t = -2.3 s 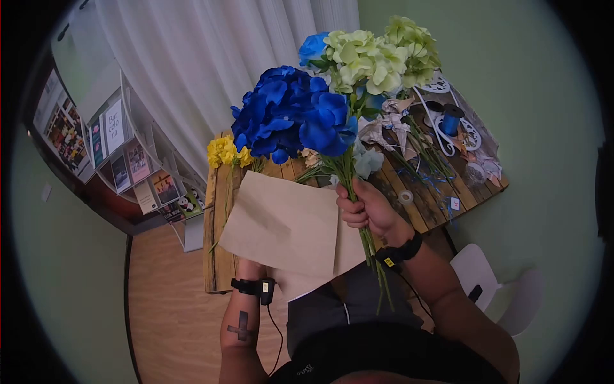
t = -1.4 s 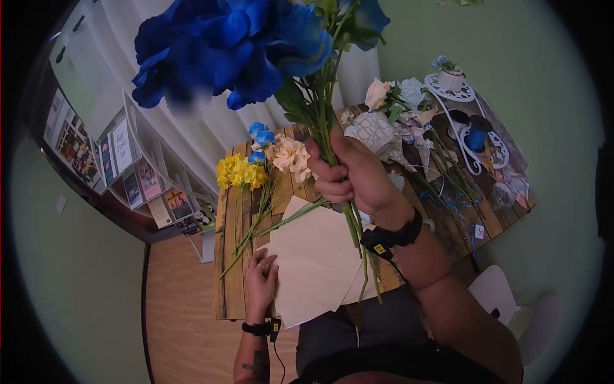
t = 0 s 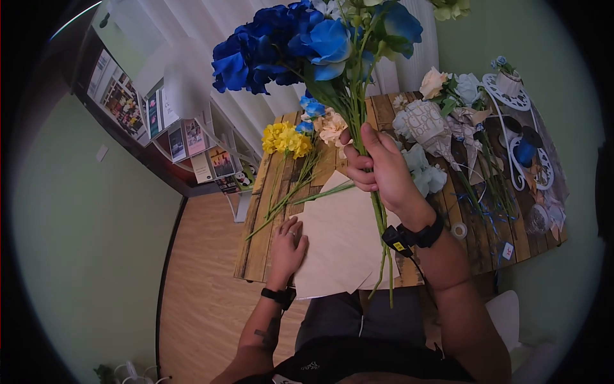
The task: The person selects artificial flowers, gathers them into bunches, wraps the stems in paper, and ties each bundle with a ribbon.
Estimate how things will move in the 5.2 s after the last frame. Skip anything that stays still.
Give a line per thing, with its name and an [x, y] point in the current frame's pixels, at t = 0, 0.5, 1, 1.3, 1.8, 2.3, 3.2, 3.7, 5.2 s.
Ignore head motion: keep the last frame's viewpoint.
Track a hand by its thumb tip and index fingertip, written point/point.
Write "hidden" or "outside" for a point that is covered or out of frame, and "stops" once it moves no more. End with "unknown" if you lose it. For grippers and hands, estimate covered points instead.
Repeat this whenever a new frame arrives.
bunch of dark blue flowers and white daisies: [317, 77] [292, 95] [309, 93] [324, 87] [325, 84] [339, 79] [305, 74] [304, 94] [278, 103]
green hydrangea stem: [384, 14] [354, 20] [301, 21] [313, 23] [313, 21] [318, 14] [396, 15] [367, 41] [413, 76]
light blue rose stem: [350, 48] [328, 60] [329, 60] [343, 57] [344, 56] [352, 48] [349, 40] [335, 67] [369, 77]
left hand: [304, 238]/[299, 224] [304, 237]/[300, 223] [305, 238]/[300, 224] [305, 238]/[301, 225] [306, 238]/[301, 225] [305, 239]/[301, 225] [304, 238]/[300, 224] [325, 142]/[328, 129] [303, 132]/[298, 127]
right hand: [367, 123]/[343, 142] [348, 137]/[329, 158] [348, 135]/[338, 152] [351, 132]/[348, 148] [351, 134]/[351, 149] [360, 127]/[358, 140] [369, 126]/[336, 151] [355, 132]/[331, 148] [339, 142]/[328, 144]

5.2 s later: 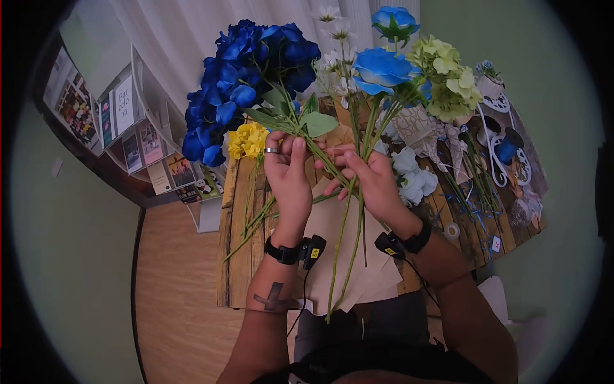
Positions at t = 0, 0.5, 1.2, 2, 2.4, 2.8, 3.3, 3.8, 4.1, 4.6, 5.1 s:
bunch of dark blue flowers and white daisies: [269, 101] [255, 94] [250, 100] [245, 104] [264, 95] [311, 80] [283, 100] [280, 101] [282, 95] [287, 90] [241, 126]
green hydrangea stem: [436, 82] [424, 73] [412, 73] [434, 83] [433, 70] [422, 56] [391, 56] [395, 59] [401, 61] [407, 51] [361, 60]
light blue rose stem: [386, 77] [370, 76] [369, 78] [379, 76] [366, 75] [377, 61] [356, 76] [358, 77] [362, 75] [370, 72] [355, 80]
left hand: [302, 139]/[293, 131] [304, 141]/[293, 133] [305, 141]/[292, 139] [306, 141]/[290, 139] [324, 147]/[310, 140] [340, 222]/[345, 173] [243, 330]/[295, 294] [229, 315]/[288, 281] [256, 324]/[325, 286] [320, 148]/[310, 138] [317, 141]/[335, 149]
right hand: [348, 151]/[330, 153] [344, 155]/[325, 156] [342, 157]/[327, 160] [348, 153]/[330, 158] [348, 154]/[327, 152] [359, 143]/[338, 150] [346, 150]/[325, 156] [346, 151]/[326, 156] [348, 149]/[330, 156] [352, 149]/[332, 156] [340, 159]/[324, 159]

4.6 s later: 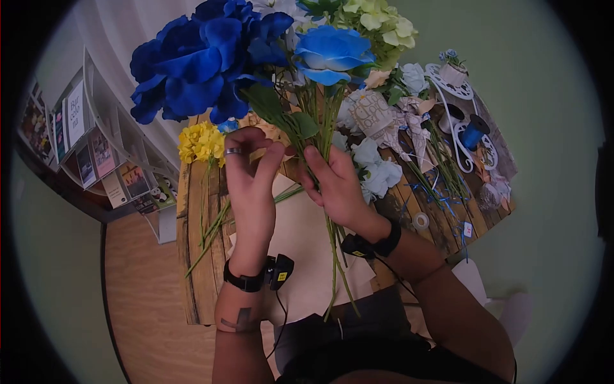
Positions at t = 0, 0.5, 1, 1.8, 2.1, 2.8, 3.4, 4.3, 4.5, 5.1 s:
bunch of dark blue flowers and white daisies: [235, 82] [185, 127] [172, 129] [188, 135] [179, 139] [173, 157] [169, 158] [183, 139] [176, 139] [184, 138]
green hydrangea stem: [374, 34] [321, 44] [359, 44] [362, 38] [324, 32] [362, 46] [317, 37] [312, 21] [303, 26] [347, 42]
light blue rose stem: [331, 58] [313, 67] [318, 72] [295, 75] [287, 70] [309, 62] [290, 65] [267, 72] [266, 72] [301, 65]
left hand: [275, 146]/[262, 135] [271, 138]/[291, 146] [266, 135]/[274, 144] [294, 148]/[293, 143] [287, 148]/[282, 136] [287, 149]/[279, 139] [282, 147]/[281, 144] [279, 147]/[278, 149] [275, 149]/[275, 154] [276, 147]/[273, 148]
right hand: [312, 145]/[289, 154] [298, 157]/[280, 158] [295, 163]/[280, 158] [285, 177]/[285, 185] [288, 174]/[286, 183] [302, 157]/[289, 152] [299, 161]/[293, 154] [290, 173]/[278, 158] [294, 172]/[278, 156] [292, 174]/[295, 150]

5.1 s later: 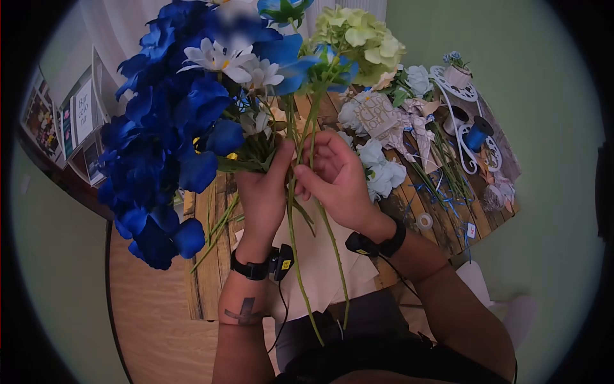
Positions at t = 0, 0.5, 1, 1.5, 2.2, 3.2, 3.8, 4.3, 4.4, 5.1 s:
bunch of dark blue flowers and white daisies: [197, 134] [221, 118] [208, 110] [165, 120] [139, 139] [173, 152] [117, 173] [148, 148] [156, 135] [139, 129]
green hydrangea stem: [350, 46] [416, 46] outside outside outside [35, 126] [235, 148] [278, 122] [245, 155] [245, 155]
light blue rose stem: [307, 67] [345, 46] [347, 41] [473, 43] [567, 84] [302, 62] [332, 43] [320, 63] [326, 43] [243, 15]
left hand: [284, 144]/[280, 145] [309, 154]/[308, 153] [270, 145]/[280, 135] [251, 151]/[262, 133] [229, 154]/[239, 129] [277, 161]/[281, 139] [188, 159]/[191, 138] [210, 150]/[223, 133] [205, 157]/[228, 131] [213, 157]/[241, 163]
right hand: [299, 169]/[301, 148] [330, 134]/[340, 110] [346, 118]/[349, 107] [473, 107]/[462, 98] [519, 172]/[500, 168] [292, 211]/[320, 213] [333, 114]/[351, 114] [328, 124]/[343, 124] [331, 121]/[349, 126] [282, 155]/[248, 178]

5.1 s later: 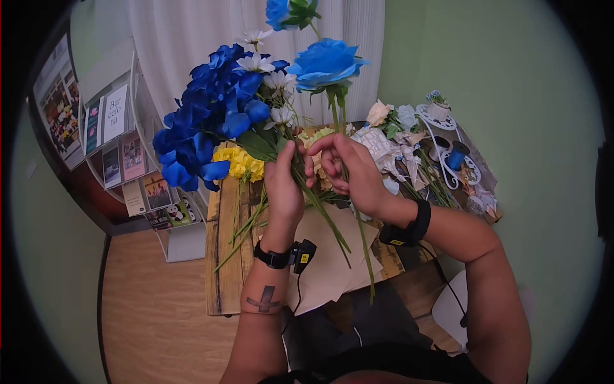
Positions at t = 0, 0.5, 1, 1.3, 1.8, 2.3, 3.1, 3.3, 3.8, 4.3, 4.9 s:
bunch of dark blue flowers and white daisies: [235, 115] [211, 137] [204, 146] [209, 142] [204, 137] [206, 145] [202, 146] [189, 147] [207, 131] [217, 134] [226, 131]
light blue rose stem: [324, 67] [285, 69] [268, 77] [283, 77] [270, 79] [262, 84] [306, 69] [355, 47] [318, 63] [253, 87] [264, 90]
left hand: [287, 142]/[302, 149] [273, 145]/[282, 137] [264, 144]/[281, 141] [255, 142]/[274, 144] [266, 142]/[275, 132] [282, 146]/[290, 145] [255, 136]/[281, 140] [245, 139]/[266, 152] [262, 138]/[275, 147] [271, 144]/[294, 144] [294, 149]/[300, 146]
right hand: [337, 137]/[311, 153] [296, 155]/[288, 151] [279, 161]/[275, 147] [288, 155]/[277, 156] [284, 162]/[280, 155] [292, 188]/[292, 185] [319, 173]/[314, 161] [338, 161]/[335, 152] [347, 179]/[341, 164] [296, 184]/[302, 179] [300, 180]/[305, 184]

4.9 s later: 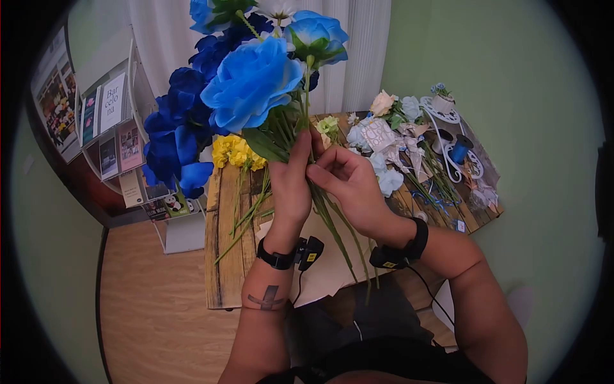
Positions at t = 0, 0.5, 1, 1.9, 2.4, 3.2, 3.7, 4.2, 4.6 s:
bunch of dark blue flowers and white daisies: [230, 115] [222, 122] [248, 115] [280, 80] [296, 91] [302, 81] [290, 92] [367, 108] [440, 150]
light blue rose stem: [273, 72] [261, 77] [300, 59] [340, 38] [364, 53] hidden hidden hidden hidden
left hand: [305, 136]/[310, 133] [292, 129]/[305, 133] [314, 134]/[329, 128] [324, 138]/[344, 148] [321, 140]/[351, 137] [328, 134]/[347, 131] [332, 135]/[354, 150] [378, 176]/[384, 163] [340, 208]/[344, 205]
right hand: [310, 170]/[316, 174] [317, 178]/[313, 183] [336, 172]/[340, 210] [350, 148]/[321, 166] [353, 175]/[349, 203] [337, 165]/[329, 173] [341, 169]/[334, 179] [411, 175]/[402, 191] [464, 212]/[454, 224]

